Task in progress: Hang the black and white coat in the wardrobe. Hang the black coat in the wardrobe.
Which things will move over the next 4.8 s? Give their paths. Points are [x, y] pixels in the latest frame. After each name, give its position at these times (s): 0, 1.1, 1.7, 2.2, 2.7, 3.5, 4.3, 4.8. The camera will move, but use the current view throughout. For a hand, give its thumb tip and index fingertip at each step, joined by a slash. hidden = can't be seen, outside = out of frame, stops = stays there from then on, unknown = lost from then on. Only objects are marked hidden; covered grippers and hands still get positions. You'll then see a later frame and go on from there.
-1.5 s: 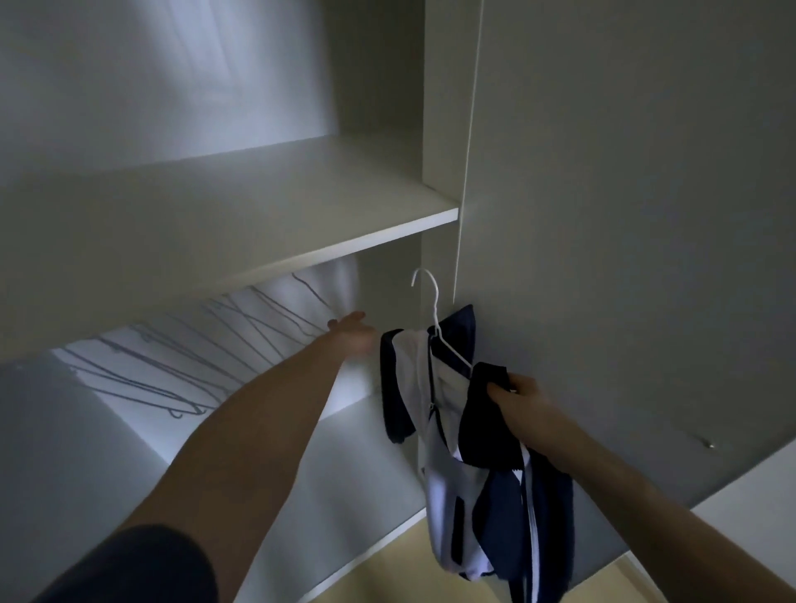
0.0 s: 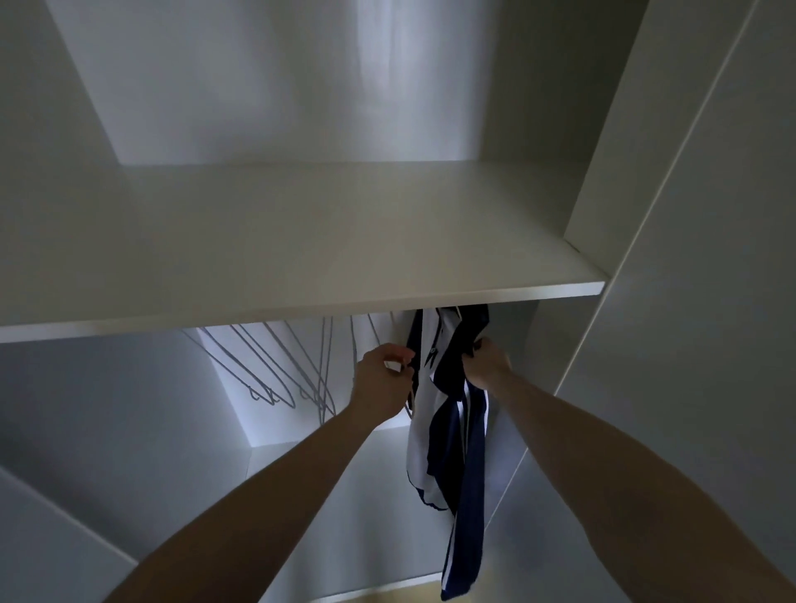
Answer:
black and white coat: [448, 416] outside stops
left hand: [405, 371]/[412, 360] outside unknown
right hand: [464, 355]/[473, 353] outside unknown

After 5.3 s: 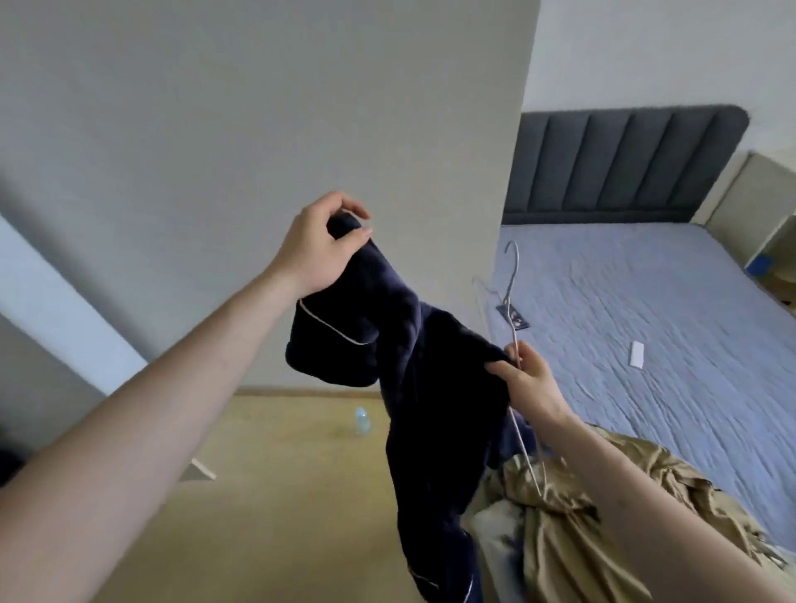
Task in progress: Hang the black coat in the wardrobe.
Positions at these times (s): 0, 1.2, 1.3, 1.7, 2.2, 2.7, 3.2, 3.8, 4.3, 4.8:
pink wire hanger: [517, 379] [265, 349] [269, 363] [164, 406] [4, 512] outside outside outside outside outside
black velvet coat: [429, 392] [254, 484] [243, 495] outside outside outside outside [17, 584] outside outside
left hand: [368, 231]/[366, 221] [133, 532]/[137, 532] [98, 528]/[114, 523] outside/[2, 528] outside outside outside outside outside outside
right hand: [485, 369]/[509, 368] [239, 368]/[246, 355] [240, 376]/[248, 365] [159, 394]/[184, 426] [81, 441]/[91, 483] [37, 449]/[48, 490] [23, 462]/[48, 499] [23, 468]/[89, 490] [54, 589]/[31, 556] [137, 416]/[126, 424]

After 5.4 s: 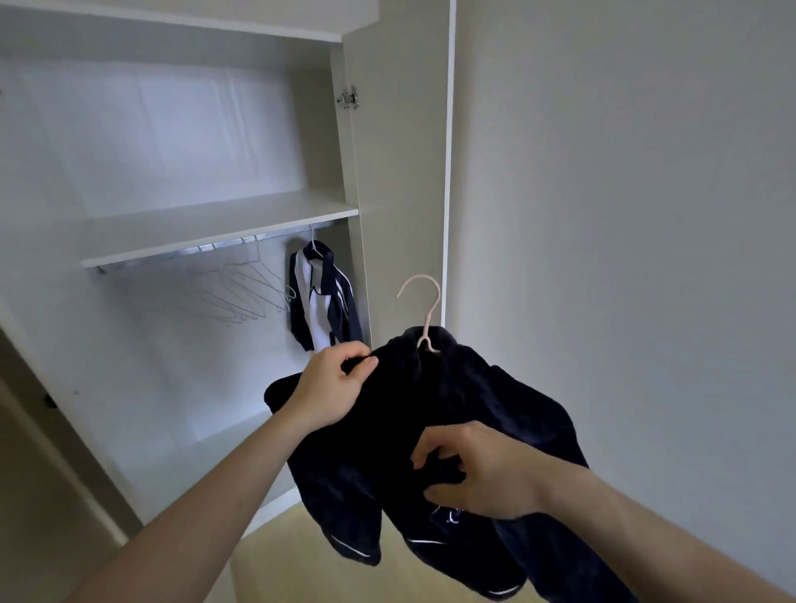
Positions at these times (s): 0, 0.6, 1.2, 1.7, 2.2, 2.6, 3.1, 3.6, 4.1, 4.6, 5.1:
pink wire hanger: [427, 346] [378, 305] [359, 276] [329, 248] [311, 239] [303, 241] hidden hidden hidden hidden hidden
black velvet coat: [429, 454] [380, 412] [369, 339] [345, 312] [327, 308] [323, 305] [316, 294] [312, 298] [309, 306] stops
left hand: [375, 357]/[375, 371] [334, 320]/[340, 327] [325, 295]/[329, 290] [272, 253]/[272, 245] [243, 225]/[234, 212] [247, 223]/[235, 223] stops
right hand: [427, 489]/[415, 464] [465, 364]/[465, 374] [403, 315]/[401, 325] [360, 288]/[358, 298] [339, 277]/[340, 279] [329, 271]/[330, 278] [320, 261]/[320, 266] [317, 257]/[316, 262] [319, 269]/[322, 262] [286, 283]/[288, 283] [290, 281]/[289, 283]

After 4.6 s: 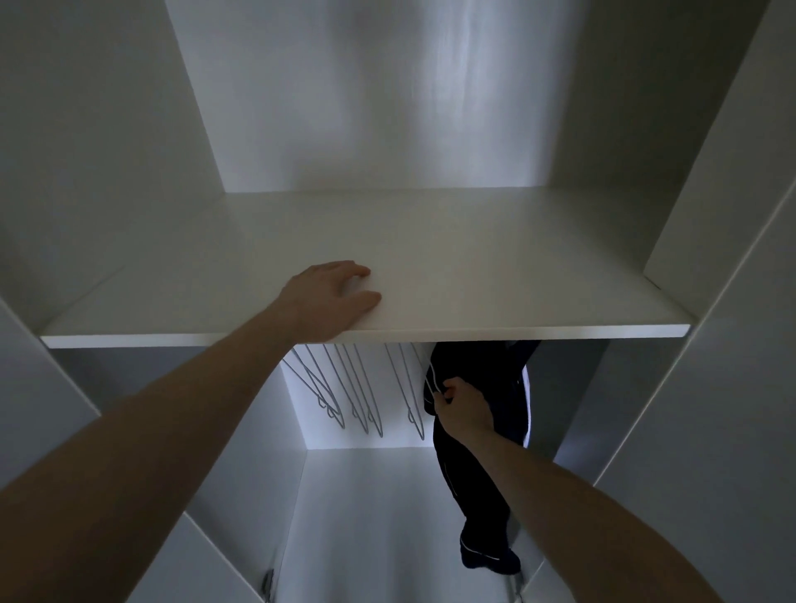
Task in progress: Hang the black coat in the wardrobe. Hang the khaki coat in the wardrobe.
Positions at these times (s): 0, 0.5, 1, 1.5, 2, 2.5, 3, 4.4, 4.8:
white wire hanger with small hooks: [430, 379] [438, 381] [455, 400] [501, 539] hidden hidden hidden hidden hidden
left hand: [375, 290]/[367, 266] [377, 293]/[368, 268] [382, 297]/[371, 278] [401, 463]/[412, 457] outside unknown
right hand: [436, 391]/[443, 383] [446, 391]/[442, 391] [479, 456]/[472, 462] outside unknown

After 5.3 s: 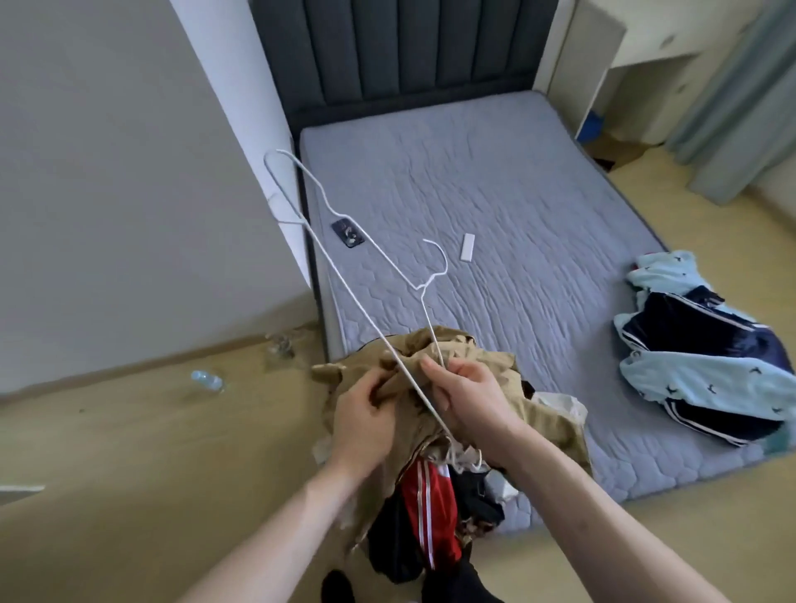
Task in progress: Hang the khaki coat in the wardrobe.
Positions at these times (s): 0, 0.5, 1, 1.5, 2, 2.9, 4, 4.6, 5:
white wire hanger with small hooks: [388, 311] [389, 394] [281, 456] outside outside outside outside [115, 323] outside
khaki coat: [423, 410] [279, 436] [196, 463] [195, 450] [286, 477] [237, 463] [295, 444] [221, 402] [185, 400]
left hand: [391, 400]/[406, 380] [142, 289]/[177, 310] outside outside [125, 587]/[133, 502] outside [148, 484]/[163, 454] outside outside
right hand: [424, 358]/[444, 395] [387, 472]/[389, 438] [259, 510]/[274, 528] [77, 431]/[101, 465] outside [19, 444]/[63, 476] outside/[54, 484] [155, 378]/[225, 410] [22, 384]/[54, 408]

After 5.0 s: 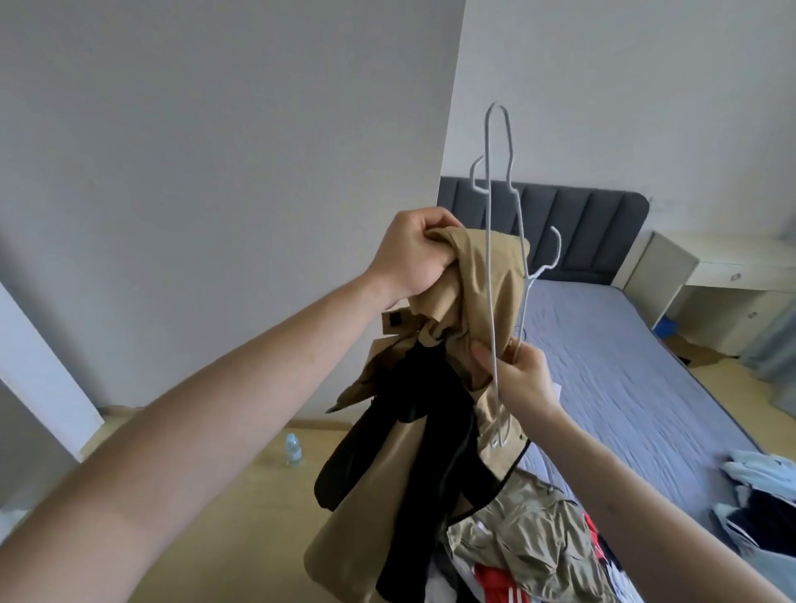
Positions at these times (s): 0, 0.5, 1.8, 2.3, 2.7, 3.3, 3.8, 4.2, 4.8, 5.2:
white wire hanger with small hooks: [507, 280] [473, 252] [522, 331] [495, 355] [457, 373] [445, 386] [465, 385] [461, 378] [502, 293] [453, 274]
khaki coat: [429, 410] [444, 430] [407, 438] [313, 446] [336, 448] [354, 427] [389, 407] [394, 400] [379, 402] [355, 389]
left hand: [452, 248]/[465, 245] [403, 432]/[395, 430] [349, 286]/[349, 300] [341, 252]/[343, 255] [364, 276]/[359, 293] [414, 282]/[407, 288] [393, 417]/[424, 397] [384, 311]/[374, 307] [393, 252]/[382, 268] [335, 241]/[336, 255]
right hand: [471, 344]/[474, 361] [479, 313]/[485, 328] [533, 352]/[548, 372] [533, 358]/[523, 386] [492, 377]/[486, 400] [484, 388]/[471, 411] [485, 386]/[482, 431] [489, 377]/[476, 409] [390, 481]/[425, 447] [474, 382]/[462, 388]

